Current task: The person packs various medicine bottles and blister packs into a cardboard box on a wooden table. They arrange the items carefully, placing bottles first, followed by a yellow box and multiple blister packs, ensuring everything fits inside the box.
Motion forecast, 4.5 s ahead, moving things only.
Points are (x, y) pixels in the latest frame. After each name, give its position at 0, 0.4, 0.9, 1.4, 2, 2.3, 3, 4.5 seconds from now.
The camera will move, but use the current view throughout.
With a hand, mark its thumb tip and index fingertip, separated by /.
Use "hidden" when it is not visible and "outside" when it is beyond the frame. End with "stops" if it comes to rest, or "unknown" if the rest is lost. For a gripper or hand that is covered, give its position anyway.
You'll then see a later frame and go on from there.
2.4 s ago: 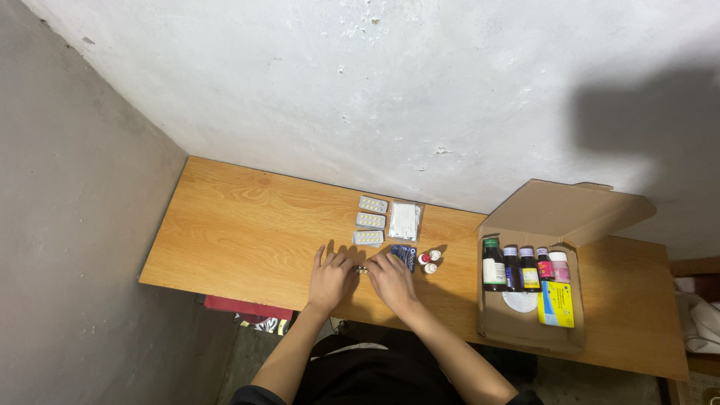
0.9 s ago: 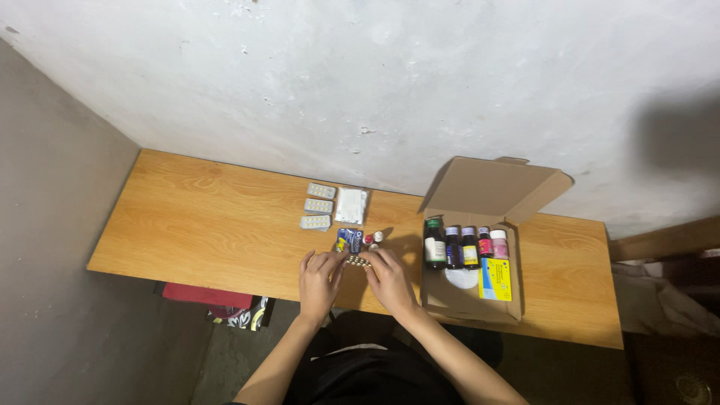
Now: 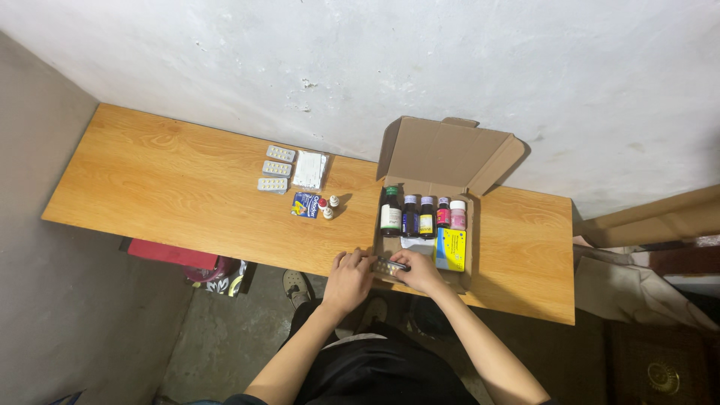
left hand: (370, 276)/(374, 258) (373, 274)/(377, 256) (374, 269)/(379, 253) (372, 269)/(372, 258) (371, 266)/(373, 256) (371, 266)/(373, 258) (369, 264)/(374, 257) (315, 239)/(324, 218)
right hand: (393, 274)/(393, 260) (397, 268)/(396, 256) (395, 273)/(393, 262) (396, 277)/(396, 263) (403, 270)/(400, 262) (405, 270)/(399, 261) (398, 272)/(398, 265) (341, 222)/(340, 211)

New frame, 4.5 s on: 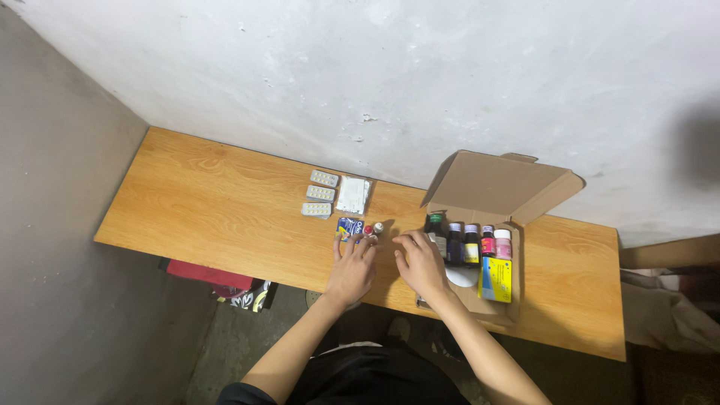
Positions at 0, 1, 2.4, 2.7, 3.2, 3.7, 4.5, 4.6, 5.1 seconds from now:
blister pack stack with yellow pills: (316, 209) (319, 211) (308, 226) (305, 233) (311, 238) (310, 239) (316, 243) stops
left hand: (370, 268)/(379, 248) (289, 243)/(288, 213) (290, 248)/(288, 216) (292, 241)/(292, 216) (288, 236)/(293, 227) (288, 238)/(292, 231) (303, 243)/(300, 238) stops
right hand: (398, 253)/(397, 242) (325, 213)/(323, 204) (309, 224)/(308, 215) (303, 233)/(303, 224) (305, 243)/(302, 227) (308, 244)/(307, 232) (318, 245)/(316, 237) stops

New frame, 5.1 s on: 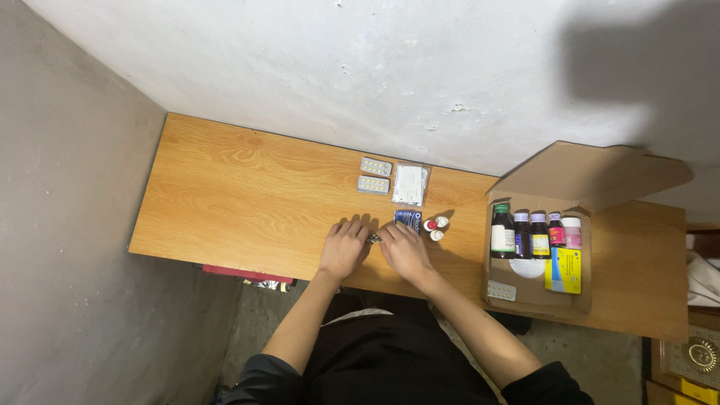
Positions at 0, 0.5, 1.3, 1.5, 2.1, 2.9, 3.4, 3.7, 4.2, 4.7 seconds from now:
left hand: (365, 244)/(363, 235) (363, 238)/(358, 231) (354, 233)/(354, 225) (359, 235)/(354, 227) (365, 230)/(357, 223) (361, 236)/(359, 233) (361, 234)/(360, 221) (359, 237)/(355, 228) (359, 237)/(354, 232) (363, 241)/(356, 236)

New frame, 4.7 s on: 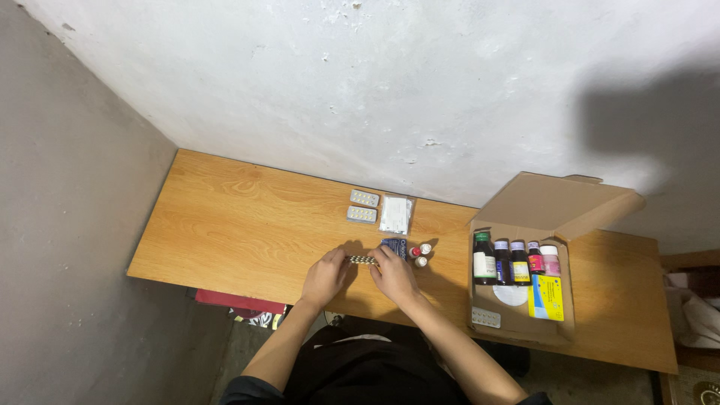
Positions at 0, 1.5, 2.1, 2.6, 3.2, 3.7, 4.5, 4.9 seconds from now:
blister pack stack with yellow pills: (361, 260) (518, 326) (519, 326) (516, 326) (535, 318) (527, 313) (526, 310) (526, 317)
left hand: (349, 264)/(343, 259) (500, 336)/(494, 305) (501, 343)/(499, 304) (499, 343)/(497, 303) (527, 318)/(516, 292) (516, 311)/(507, 293) (501, 323)/(504, 290) (511, 327)/(513, 301)
right hand: (370, 266)/(370, 257) (520, 331)/(519, 319) (520, 327)/(515, 314) (516, 325)/(513, 314) (528, 326)/(524, 311) (525, 325)/(525, 303) (528, 323)/(525, 300) (527, 328)/(525, 306)

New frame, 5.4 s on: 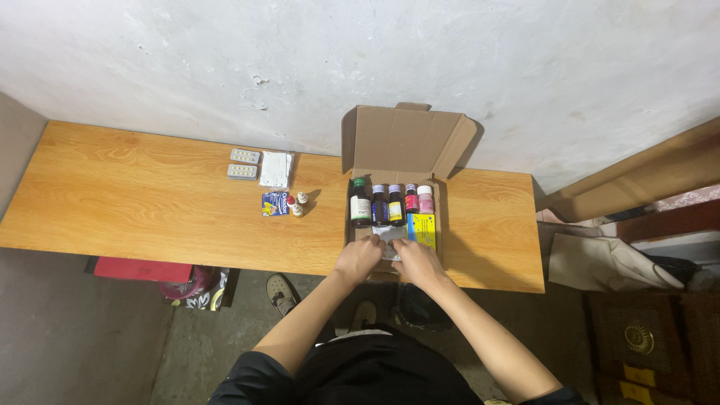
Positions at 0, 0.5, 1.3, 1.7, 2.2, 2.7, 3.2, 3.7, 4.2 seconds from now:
left hand: (369, 259)/(375, 248) (374, 258)/(377, 247) (362, 255)/(369, 242) (365, 256)/(368, 247) (364, 257)/(366, 253) (363, 235)/(369, 213) (304, 210)/(304, 182) (224, 205)/(226, 176) (215, 219)/(215, 189)
right hand: (396, 265)/(395, 246) (394, 263)/(397, 250) (400, 263)/(395, 249) (403, 252)/(394, 251) (397, 257)/(392, 253) (390, 217)/(381, 204) (324, 195)/(318, 180) (258, 178)/(251, 166) (253, 168)/(250, 160)

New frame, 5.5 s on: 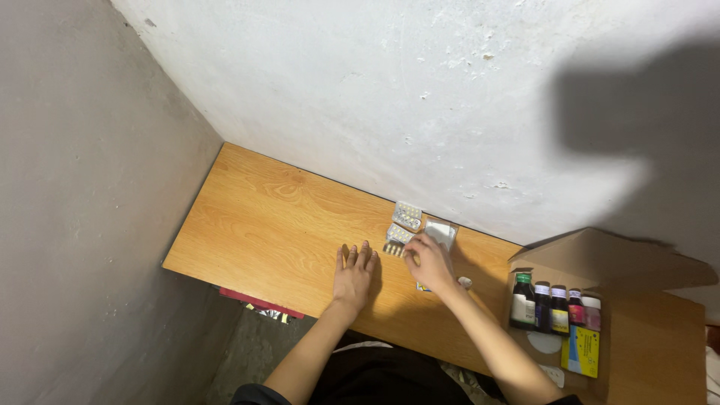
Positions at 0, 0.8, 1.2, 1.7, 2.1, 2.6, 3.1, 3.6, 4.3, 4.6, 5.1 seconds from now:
silver blister pack: (395, 247) (394, 270) stops
silver blister pack stack: (408, 211) (404, 216) (402, 218) (408, 223) (408, 223) (404, 221) (401, 219) (407, 230) (451, 337) stops
left hand: (363, 285)/(372, 250) (361, 283)/(374, 250) (361, 283)/(373, 249) (363, 283)/(374, 250) (362, 284)/(374, 249) (363, 283)/(374, 249) (362, 285)/(374, 250) (361, 284)/(374, 251) (439, 342)/(445, 331) (437, 347)/(444, 336) (440, 344)/(442, 325)
right hand: (407, 256)/(407, 249) (411, 227)/(409, 217) (410, 229)/(409, 223) (397, 261)/(401, 245) (404, 249)/(411, 236) (412, 226)/(413, 211) (410, 229)/(410, 212) (412, 239)/(411, 227) (463, 348)/(459, 330) (466, 351)/(464, 335) (463, 349)/(464, 333)

